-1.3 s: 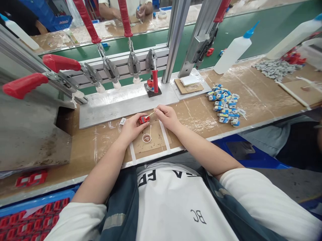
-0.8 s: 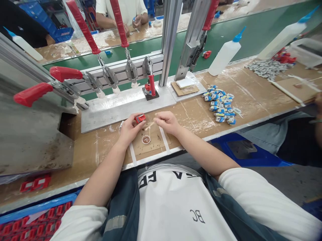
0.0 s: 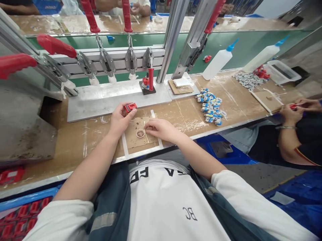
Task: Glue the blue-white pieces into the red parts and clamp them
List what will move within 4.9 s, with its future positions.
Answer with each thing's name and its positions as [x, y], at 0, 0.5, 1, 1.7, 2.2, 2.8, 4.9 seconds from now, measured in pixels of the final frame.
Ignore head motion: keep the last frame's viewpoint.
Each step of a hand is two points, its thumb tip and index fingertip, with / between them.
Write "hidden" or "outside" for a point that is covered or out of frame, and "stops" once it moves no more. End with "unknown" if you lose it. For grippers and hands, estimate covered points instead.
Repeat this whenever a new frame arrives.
red plastic part: [130, 108] [128, 108] [129, 108] [131, 106] [129, 112] [128, 114] [184, 76]
blue-white piece: hidden hidden hidden [208, 97] [150, 106] [135, 113] hidden
red-handled toggle clamp on slotted plate: [215, 16] [215, 16] [215, 16] [215, 16] [215, 16] [215, 16] [197, 72]
left hand: [136, 110]/[133, 105] [135, 109]/[132, 105] [136, 110]/[134, 106] [137, 107]/[134, 104] [123, 105]/[135, 107] [122, 108]/[134, 107] [186, 82]/[184, 78]
right hand: [147, 132]/[146, 132] [147, 132]/[147, 132] [150, 128]/[150, 131] [203, 98]/[204, 95] [151, 110]/[149, 104] [132, 116]/[134, 113] [196, 74]/[189, 77]

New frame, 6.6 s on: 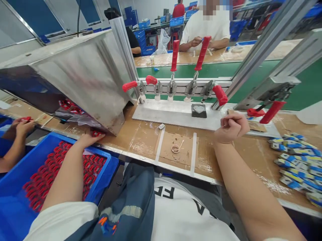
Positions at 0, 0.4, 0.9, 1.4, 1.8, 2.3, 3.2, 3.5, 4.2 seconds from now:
thin glue stick: hidden [183, 143] [182, 138] [181, 134] [180, 131] [179, 129] [176, 144] stops
blue-white piece: [162, 127] [162, 127] [162, 127] [162, 127] [162, 127] [162, 127] [162, 127] [159, 126] [187, 118]
red plastic part: hidden hidden [142, 129] [170, 129] [171, 131] [171, 133] [149, 122] [145, 122] [176, 116]
red plastic part: hidden [122, 151] [147, 138] [143, 131] stops
red plastic part: hidden [118, 146] [140, 128] stops
left hand: [104, 134]/[93, 130] [127, 150]/[116, 139] [151, 139]/[147, 134] [176, 133]/[173, 127] [176, 136]/[175, 129] [176, 138]/[176, 131] [155, 124]/[152, 121] [151, 124]/[147, 120] [180, 121]/[180, 113]
right hand: [235, 116]/[224, 120] [186, 138]/[197, 142] [175, 145]/[184, 149] [177, 144]/[187, 147] [183, 126]/[189, 133] [180, 125]/[184, 131] [174, 136]/[180, 142] [161, 128]/[160, 125] [188, 119]/[182, 113]

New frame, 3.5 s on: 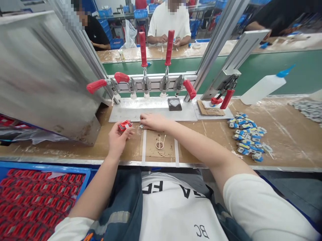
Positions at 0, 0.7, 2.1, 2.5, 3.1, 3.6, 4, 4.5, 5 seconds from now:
blue-white piece: [141, 126] [166, 115] [177, 104] hidden hidden hidden hidden hidden hidden
red plastic part: [125, 125] [157, 114] [174, 102] [173, 99] stops
short red-handled toggle clamp: [190, 89] [190, 89] [190, 89] [189, 90] [189, 93] [184, 97] [184, 96] [183, 97] [181, 97]
left hand: [132, 127]/[127, 122] [160, 118]/[159, 110] [177, 102]/[174, 98] [177, 102]/[175, 98] [177, 102]/[176, 96] [176, 101]/[176, 95] [177, 100]/[176, 95] [176, 101]/[176, 96] [176, 105]/[175, 96]
right hand: [144, 128]/[142, 125] [167, 116]/[161, 111] [176, 106]/[178, 99] [195, 84]/[181, 82] [188, 92]/[180, 89] [185, 97]/[180, 94] [184, 97]/[180, 95] [182, 104]/[178, 106] [177, 107]/[175, 108]

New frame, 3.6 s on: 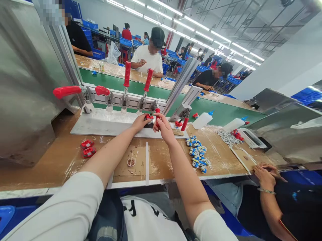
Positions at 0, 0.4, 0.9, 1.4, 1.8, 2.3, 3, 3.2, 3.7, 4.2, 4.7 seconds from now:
red plastic part: [90, 152] [90, 152] [90, 152] [90, 152] [91, 152] [92, 152] [127, 134] [136, 129] [136, 133] stops
left hand: [150, 120]/[150, 115] [151, 120]/[150, 115] [150, 120]/[150, 116] [150, 124]/[150, 116] [126, 139]/[123, 135] [93, 157]/[90, 150] [129, 137]/[127, 133] [138, 133]/[135, 128] [141, 137]/[138, 132] stops
right hand: [158, 118]/[154, 116] [157, 119]/[154, 116] [155, 124]/[152, 125] [150, 126]/[149, 126] [153, 127]/[150, 128] [135, 157]/[141, 159] [131, 157]/[136, 160] [135, 159]/[140, 161] [132, 160]/[139, 162] stops

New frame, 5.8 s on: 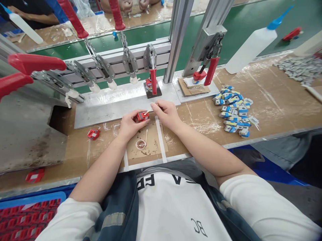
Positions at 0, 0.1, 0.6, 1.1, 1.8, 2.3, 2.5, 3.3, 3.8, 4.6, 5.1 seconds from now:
thin glue stick: [149, 112] [150, 112] [149, 112] [149, 112] [148, 114] [143, 135] [140, 144] stops
blue-white piece: hidden hidden hidden hidden hidden hidden hidden hidden [181, 115] [148, 101] [146, 110]
red plastic part: [142, 116] [143, 116] [143, 116] [142, 116] [143, 116] [135, 113] [137, 112] [136, 113] [136, 114] [137, 111] [138, 111]
left hand: [150, 121]/[147, 112] [150, 121]/[147, 113] [150, 121]/[147, 113] [150, 121]/[147, 112] [150, 121]/[147, 112] [146, 115]/[141, 108] [145, 114]/[141, 107] [144, 116]/[141, 109] [145, 116]/[141, 110] [143, 116]/[139, 103] [145, 117]/[140, 108]
right hand: [150, 103]/[159, 113] [150, 104]/[159, 113] [149, 104]/[160, 113] [152, 104]/[162, 111] [150, 107]/[160, 114] [137, 142]/[148, 141] [147, 131]/[155, 128] [207, 100]/[208, 99] [180, 118]/[178, 116] [149, 101]/[147, 96] [144, 113]/[139, 109]

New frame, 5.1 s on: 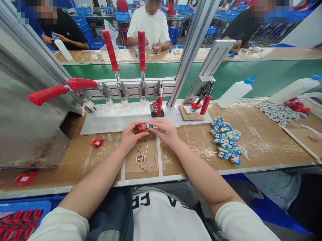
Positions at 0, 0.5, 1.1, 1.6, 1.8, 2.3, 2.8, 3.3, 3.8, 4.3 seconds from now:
red plastic part: [143, 127] [157, 116] [186, 122] [193, 102] stops
red-handled toggle clamp on slotted plate: [205, 105] [205, 105] [205, 105] [236, 81] [237, 74] [231, 87] [222, 95] [216, 98] stops
left hand: [149, 133]/[145, 124] [155, 122]/[162, 111] [188, 127]/[188, 121] [191, 110]/[188, 107] [197, 108]/[193, 104] [200, 106]/[195, 101] [201, 106]/[195, 102] [199, 106]/[195, 104] [194, 113]/[192, 101] [192, 114]/[192, 102]
right hand: [148, 128]/[145, 124] [154, 121]/[154, 112] [205, 117]/[203, 116] [251, 84]/[245, 80] [252, 72]/[244, 64] [240, 83]/[230, 86] [224, 104]/[218, 101] [217, 109]/[209, 107] [214, 110]/[204, 109] [216, 110]/[205, 108]

